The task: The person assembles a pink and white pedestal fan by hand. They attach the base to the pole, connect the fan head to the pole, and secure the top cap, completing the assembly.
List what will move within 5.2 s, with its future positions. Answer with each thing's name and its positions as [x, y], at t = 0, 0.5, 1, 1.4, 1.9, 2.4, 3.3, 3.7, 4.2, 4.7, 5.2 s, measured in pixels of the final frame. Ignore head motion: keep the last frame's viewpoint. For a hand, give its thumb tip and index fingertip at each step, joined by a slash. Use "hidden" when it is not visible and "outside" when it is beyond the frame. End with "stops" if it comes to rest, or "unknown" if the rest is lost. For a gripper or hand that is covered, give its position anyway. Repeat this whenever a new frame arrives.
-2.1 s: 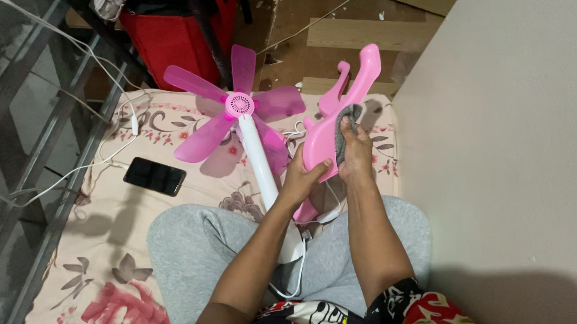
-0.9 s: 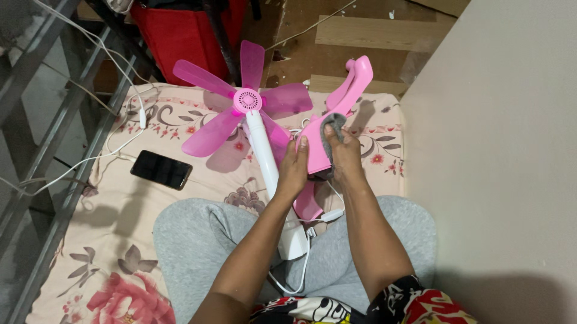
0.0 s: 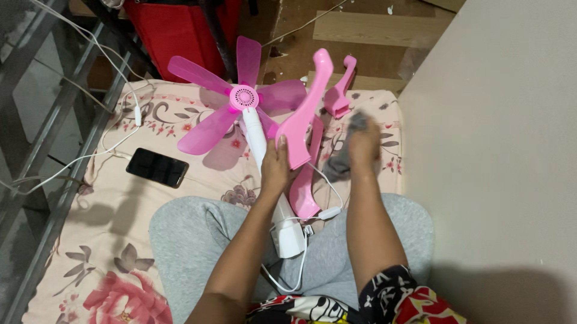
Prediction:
pink plastic fan leg: [305, 112] [305, 139] [315, 132] [298, 146] stops
pink plastic fan leg: [340, 90] [340, 90] [344, 85] [339, 95] [318, 135] [331, 156] [342, 139] [326, 162] [322, 149] stops
gray cleaning cloth: [345, 151] [333, 151] [331, 147] [334, 127] [355, 148] [342, 161] [319, 133] [303, 137] [320, 138] [310, 159] [283, 148]
left hand: [303, 151]/[286, 137] [290, 166]/[284, 162] [308, 185]/[297, 165] [293, 135]/[294, 134] [316, 156]/[308, 136] [323, 177]/[316, 143] [326, 171]/[320, 143] [315, 154]/[311, 136] [301, 134]/[298, 130] [297, 142]/[313, 142] [259, 133]/[279, 130]
right hand: [357, 125]/[364, 116] [333, 131]/[338, 122] [330, 126]/[339, 119] [333, 110]/[341, 105] [365, 112]/[361, 104] [347, 112]/[347, 103] [324, 132]/[333, 123] [310, 138]/[310, 129] [348, 113]/[344, 112] [325, 120]/[322, 117] [303, 134]/[310, 110]

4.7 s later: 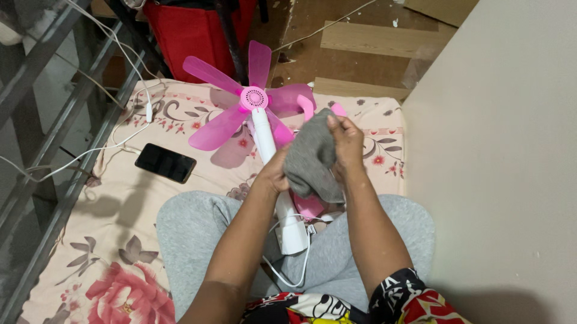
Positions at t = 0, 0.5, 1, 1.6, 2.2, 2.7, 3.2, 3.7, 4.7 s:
pink plastic fan leg: [338, 112] [338, 112] [338, 112] [338, 112] [338, 112] [328, 154] [323, 149] [325, 160] [331, 163]
gray cleaning cloth: [313, 157] [286, 146] [270, 140] [277, 146] [329, 139] [377, 118] [380, 120] [363, 114] [369, 97]
left hand: [301, 140]/[316, 142] [264, 130]/[284, 128] [253, 122]/[264, 118] [260, 125]/[270, 127] [290, 130]/[284, 117] [333, 169]/[305, 140] [320, 158]/[320, 141] [323, 166]/[328, 139] [316, 187]/[324, 154]
right hand: [329, 120]/[327, 117] [308, 133]/[315, 110] [304, 143]/[306, 126] [308, 131]/[304, 121] [378, 109]/[366, 107] [423, 111]/[406, 97] [418, 111]/[401, 97] [343, 119]/[345, 112] [360, 113]/[367, 110]

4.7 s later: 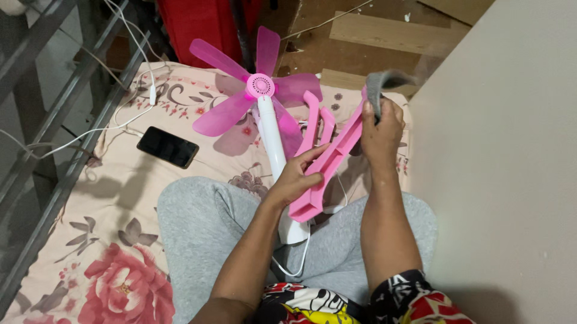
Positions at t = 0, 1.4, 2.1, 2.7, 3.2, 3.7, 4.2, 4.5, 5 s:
pink plastic fan leg: [336, 155] [355, 147] [354, 152] [348, 151] [350, 150] [349, 148] [343, 123] [376, 124] [359, 126]
gray cleaning cloth: [380, 88] [380, 165] [388, 176] stops
white plastic fan pole: [278, 164] [280, 151] [271, 90] [311, 86] [318, 84] [319, 82] [289, 66] [283, 64] [275, 60]
left hand: [320, 178]/[329, 146] [293, 150]/[269, 131] [289, 105]/[264, 70] [334, 120]/[295, 82] [320, 121]/[326, 98] [316, 129]/[326, 101] [313, 100]/[287, 73] [314, 100]/[281, 75] [309, 96]/[274, 69]
right hand: [368, 105]/[375, 102] [349, 143]/[375, 128] [341, 128]/[359, 112] [334, 125]/[322, 126] [355, 148]/[367, 137] [339, 161]/[361, 146] [337, 132]/[339, 130] [368, 114]/[359, 116] [379, 118]/[361, 113]

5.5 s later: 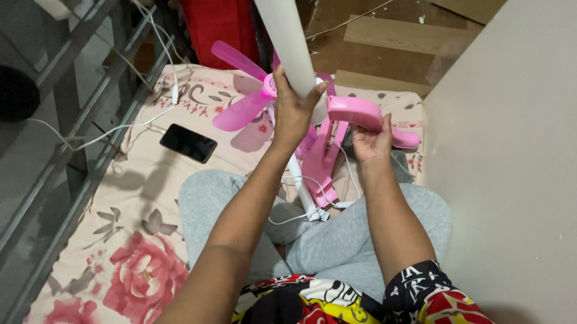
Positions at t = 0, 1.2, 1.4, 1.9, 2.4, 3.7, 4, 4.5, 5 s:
pink plastic fan leg: [371, 119] [375, 128] [372, 128] [374, 125] [378, 126] [387, 92] [382, 87] [373, 88] [384, 84]
white plastic fan pole: [290, 45] [303, 38] [299, 40] [299, 46] [275, 49] [293, 189] [292, 201] [298, 207] [311, 206]
left hand: [325, 84]/[295, 63] [338, 90]/[322, 74] [332, 95]/[313, 84] [332, 101]/[312, 78] [331, 112]/[318, 89] [344, 122]/[334, 99] [291, 124]/[317, 125] [319, 128]/[336, 137] [329, 124]/[342, 139]
right hand: [392, 116]/[372, 109] [391, 125]/[369, 115] [386, 122]/[360, 115] [388, 121]/[358, 114] [393, 119]/[361, 115] [360, 108]/[352, 104] [352, 111]/[350, 102] [349, 111]/[350, 100] [359, 104]/[361, 95]

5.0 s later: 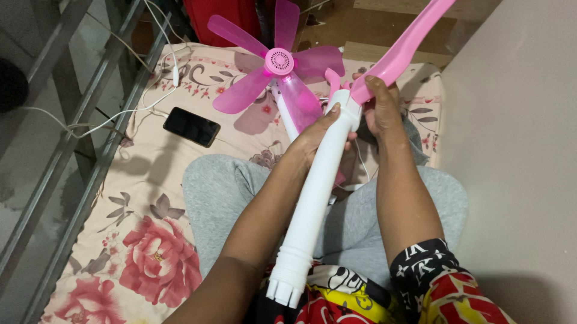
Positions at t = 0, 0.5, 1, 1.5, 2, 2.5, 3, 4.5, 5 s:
pink plastic fan leg: [398, 56] [410, 46] [398, 50] [401, 50] [393, 50] [396, 50] [377, 57] [387, 61] [387, 58]
white plastic fan pole: [318, 189] [334, 199] [338, 201] [341, 202] [342, 207] [345, 209] [341, 207] [313, 209] [313, 209]
left hand: [336, 103]/[350, 118] [344, 108]/[344, 110] [343, 111]/[337, 111] [341, 114]/[335, 113] [340, 117]/[328, 117] [343, 121]/[327, 117] [336, 120]/[323, 118] [334, 121]/[352, 128] [333, 120]/[354, 127]
right hand: [369, 80]/[371, 70] [384, 70]/[382, 64] [370, 79]/[376, 62] [367, 85]/[372, 70] [364, 90]/[364, 74] [366, 91]/[363, 78] [355, 100]/[357, 83] [378, 73]/[379, 69] [378, 68]/[382, 62]

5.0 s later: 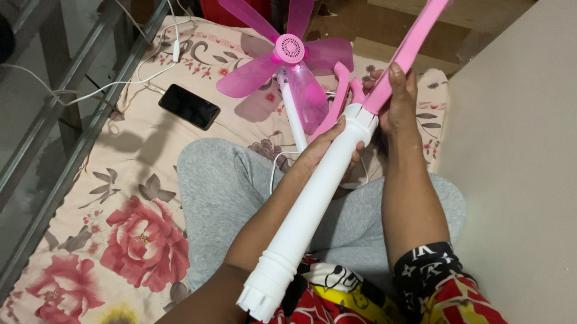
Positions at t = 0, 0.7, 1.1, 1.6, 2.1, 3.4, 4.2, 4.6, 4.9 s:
pink plastic fan leg: [403, 59] [399, 58] [395, 58] [398, 57] [409, 51] [418, 43] [419, 43] [418, 43] [412, 44]
white plastic fan pole: [312, 203] [318, 205] [323, 207] [331, 205] [344, 203] [351, 197] [357, 199] stops
left hand: [341, 116]/[361, 126] [339, 116]/[357, 123] [338, 117]/[355, 124] [337, 115]/[353, 125] [350, 111]/[350, 114] [355, 99]/[359, 104] [360, 100]/[346, 106] [360, 101]/[345, 107] [361, 106]/[347, 110]
right hand: [394, 68]/[396, 63] [390, 71]/[394, 60] [390, 73]/[384, 65] [390, 80]/[375, 74] [405, 74]/[378, 69] [393, 77]/[390, 62] [396, 72]/[390, 67] [394, 74]/[389, 66] [391, 77]/[387, 70]

